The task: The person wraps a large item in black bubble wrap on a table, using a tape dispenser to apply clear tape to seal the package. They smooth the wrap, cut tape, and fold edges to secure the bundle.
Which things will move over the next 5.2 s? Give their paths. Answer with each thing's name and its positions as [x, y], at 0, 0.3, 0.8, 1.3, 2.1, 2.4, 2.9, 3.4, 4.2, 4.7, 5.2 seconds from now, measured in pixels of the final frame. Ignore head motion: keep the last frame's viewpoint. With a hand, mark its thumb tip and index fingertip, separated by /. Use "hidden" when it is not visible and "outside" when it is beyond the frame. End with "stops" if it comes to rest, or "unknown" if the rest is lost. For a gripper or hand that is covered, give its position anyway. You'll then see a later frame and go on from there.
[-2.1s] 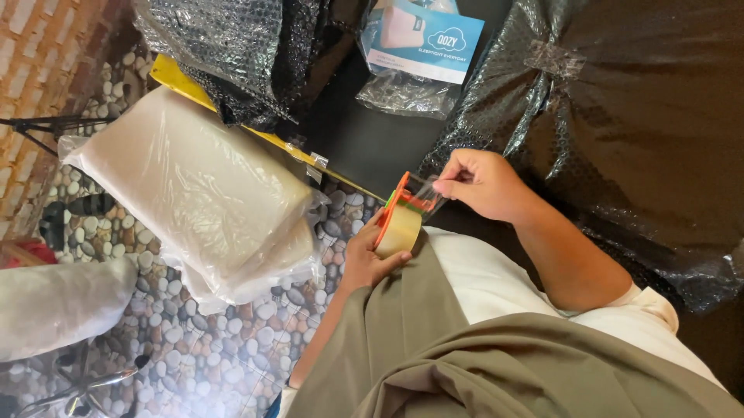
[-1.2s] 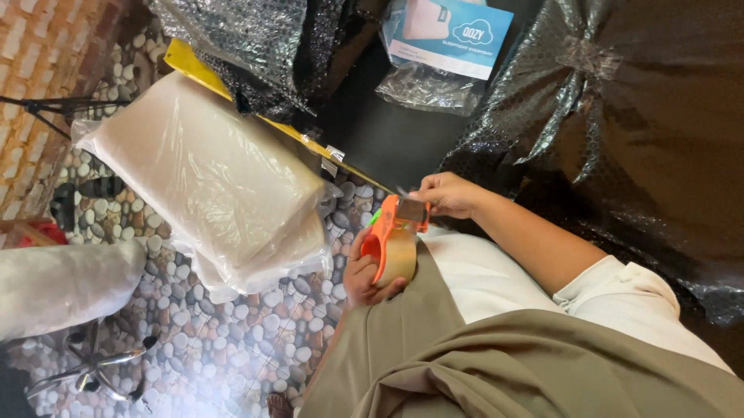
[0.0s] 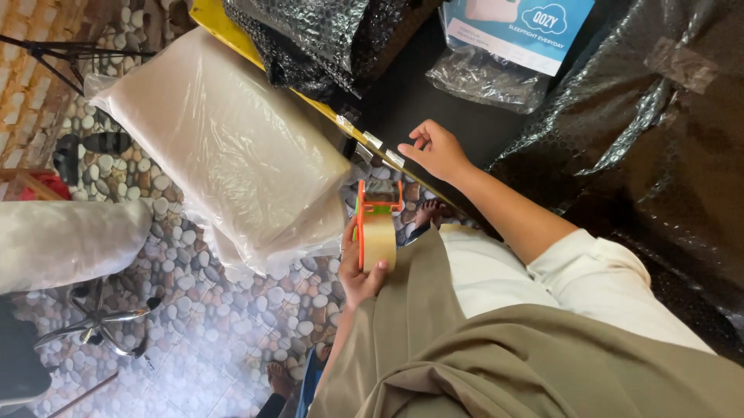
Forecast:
orange tape dispenser with tape roll: [377, 226] [423, 217] [452, 218] [478, 229] [431, 248] [373, 240] [361, 237] [425, 222] [445, 212] [441, 232] [434, 231]
clear tape strip: hidden hidden hidden [543, 201] [454, 205] [412, 189] [418, 174] stops
clear tape strip: hidden hidden hidden hidden hidden hidden hidden hidden hidden [506, 184] [455, 197]
left hand: [389, 261]/[382, 244] [430, 254]/[422, 240] [457, 249]/[444, 242] [479, 270]/[462, 252] [442, 287]/[419, 277] [385, 277]/[372, 271] [371, 270]/[363, 265] [430, 257]/[420, 247] [441, 236]/[425, 231] [422, 252]/[412, 255] [417, 257]/[404, 261]
right hand: [402, 148]/[416, 137] [434, 188]/[436, 164] [489, 190]/[496, 196] [567, 190]/[577, 192] [460, 195]/[471, 197] [414, 191]/[424, 182] [416, 188]/[428, 174] [442, 200]/[446, 177] [504, 206]/[513, 205] [521, 164]/[536, 156] [449, 189]/[457, 187]

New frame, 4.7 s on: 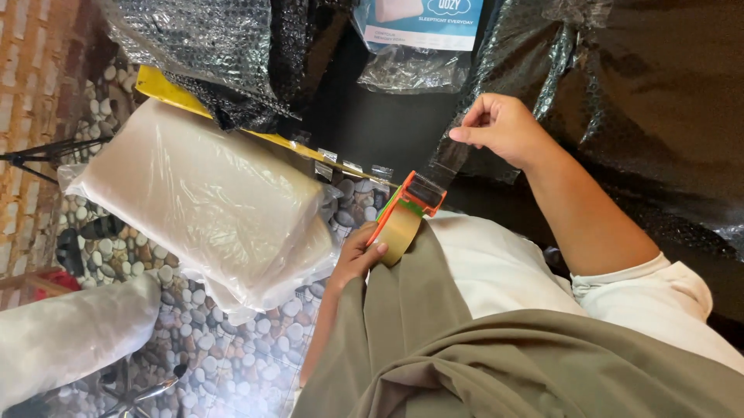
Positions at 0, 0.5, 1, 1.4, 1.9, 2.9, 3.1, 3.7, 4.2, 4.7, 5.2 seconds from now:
orange tape dispenser with tape roll: [402, 221] [395, 222] [341, 227] [329, 227] [382, 224] [411, 201] [411, 199] [416, 196] [418, 207] [352, 194] [345, 196]
clear tape strip: [448, 159] [416, 186] [389, 194] [402, 186] hidden hidden hidden hidden hidden [409, 183] [409, 183]
clear tape strip: hidden hidden hidden hidden hidden hidden hidden [458, 181] [448, 181] [423, 199] [430, 194]
left hand: [388, 244]/[382, 251] [384, 250]/[376, 258] [340, 259]/[342, 267] [328, 258]/[335, 261] [373, 249]/[372, 256] [403, 221]/[389, 232] [406, 217]/[392, 231] [419, 226]/[397, 223] [403, 237]/[385, 238] [354, 233]/[347, 235] [346, 222]/[343, 232]
right hand: [455, 136]/[467, 125] [407, 180]/[415, 176] [395, 190]/[399, 183] [402, 194]/[407, 180] [395, 186]/[393, 164] [430, 176]/[433, 170] [440, 186]/[438, 175] [468, 183]/[470, 163] [447, 166]/[447, 154] [426, 196]/[429, 176] [430, 197]/[433, 179]

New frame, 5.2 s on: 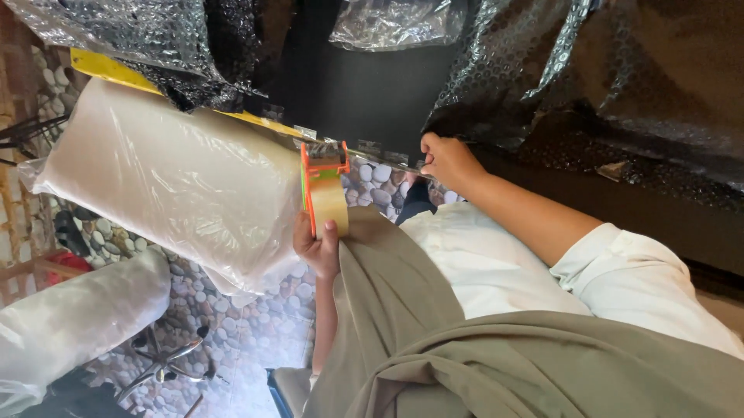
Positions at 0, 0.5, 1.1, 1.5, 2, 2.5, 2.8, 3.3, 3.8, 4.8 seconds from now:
orange tape dispenser with tape roll: [324, 192] [329, 55] [342, 64] stops
black bubble-wrapped package: [604, 70] [604, 70] [710, 69] [690, 45] [705, 26] [691, 38] [707, 40] outside outside [728, 28]
clear tape strip: [423, 168] [439, 169] stops
left hand: [329, 220]/[328, 228] [362, 84]/[336, 90] [538, 147]/[547, 119] [545, 136]/[542, 100] [576, 176]/[635, 130] [597, 143]/[602, 136] [589, 157]/[601, 139] [636, 146]/[642, 135] [691, 125]/[688, 120] [491, 102]/[494, 100]
right hand: [423, 172]/[425, 152] [467, 192]/[472, 181] [610, 209]/[636, 185] [627, 155]/[647, 125] [603, 185]/[635, 130] [630, 185]/[651, 147] [680, 160]/[678, 156] [707, 141]/[704, 135] [700, 130]/[718, 122] [645, 158]/[689, 100]

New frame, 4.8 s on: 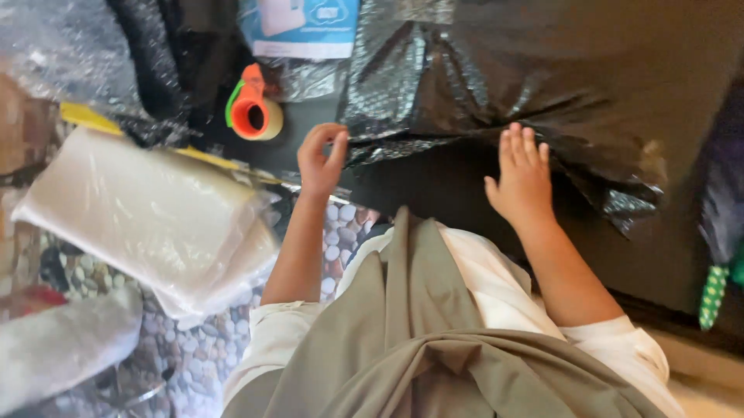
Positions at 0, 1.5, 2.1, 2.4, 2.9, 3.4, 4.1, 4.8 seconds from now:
black bubble-wrapped package: [523, 81] [481, 73] [488, 80] [492, 87] [518, 94] [535, 86] [556, 61] [552, 51]
clear tape strip: [216, 149] [216, 149] [213, 152] [211, 154] [240, 150] [506, 175] [514, 133] [506, 129]
left hand: [344, 133]/[346, 132] [221, 179]/[218, 175] [213, 173]/[212, 170] [210, 165]/[212, 162] [223, 159]/[226, 157] [506, 171]/[510, 161] [505, 125]/[515, 106] [498, 146]/[514, 120]
right hand: [490, 181]/[505, 133] [486, 171]/[508, 133] [488, 171]/[507, 135] [491, 170]/[509, 134] [524, 163]/[510, 135] [521, 150]/[514, 140] [522, 147]/[537, 125] [502, 148]/[519, 110]

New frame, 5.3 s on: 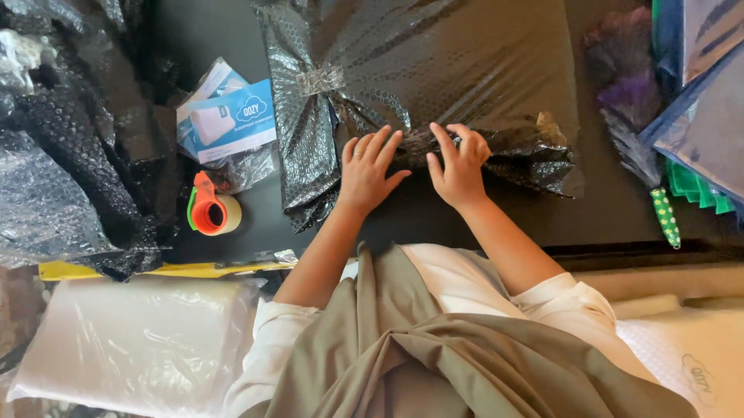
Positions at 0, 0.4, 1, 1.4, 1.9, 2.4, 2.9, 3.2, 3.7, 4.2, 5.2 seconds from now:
black bubble-wrapped package: [418, 81] [419, 95] [407, 92] [405, 88] [415, 89] [422, 95] [421, 96] [425, 95] [418, 97] stops
left hand: [409, 171]/[399, 132] [297, 210]/[278, 205] [329, 193]/[323, 170] [346, 193]/[335, 174] [354, 205]/[341, 185] [320, 218]/[290, 211] [333, 212]/[314, 193] [333, 209]/[320, 198] [327, 199]/[330, 192] [325, 194]/[320, 196] [312, 203]/[313, 196]
right hand: [431, 154]/[432, 126] [338, 209]/[318, 187] [347, 172]/[346, 157] [337, 169]/[342, 171] [351, 196]/[336, 185] [352, 192]/[346, 186] [336, 196]/[322, 190] [347, 193]/[346, 197] [323, 212]/[330, 218] [302, 181]/[310, 185] [348, 182]/[343, 181]

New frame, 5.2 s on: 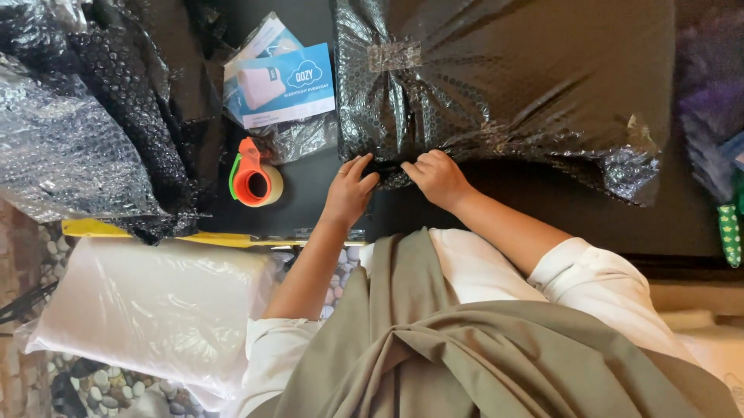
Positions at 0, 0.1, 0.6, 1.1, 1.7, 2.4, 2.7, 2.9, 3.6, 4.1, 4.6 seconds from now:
black bubble-wrapped package: [502, 81] [504, 83] [505, 84] [505, 84] [506, 83] [486, 103] [452, 107] [446, 107] [444, 108] [447, 112] [451, 115]
left hand: [367, 185]/[372, 179] [367, 180]/[373, 173] [376, 163]/[369, 153] [376, 154]/[365, 150] [397, 150]/[398, 146] [236, 228]/[232, 224] [258, 257]/[253, 257] [257, 246]/[257, 240] [255, 244]/[255, 241] [253, 249]/[255, 247] [249, 260]/[250, 262]
right hand: [410, 167]/[405, 166] [410, 167]/[406, 166] [408, 158]/[423, 146] [421, 175]/[407, 160] [415, 157]/[412, 140] [411, 187]/[389, 153] stops

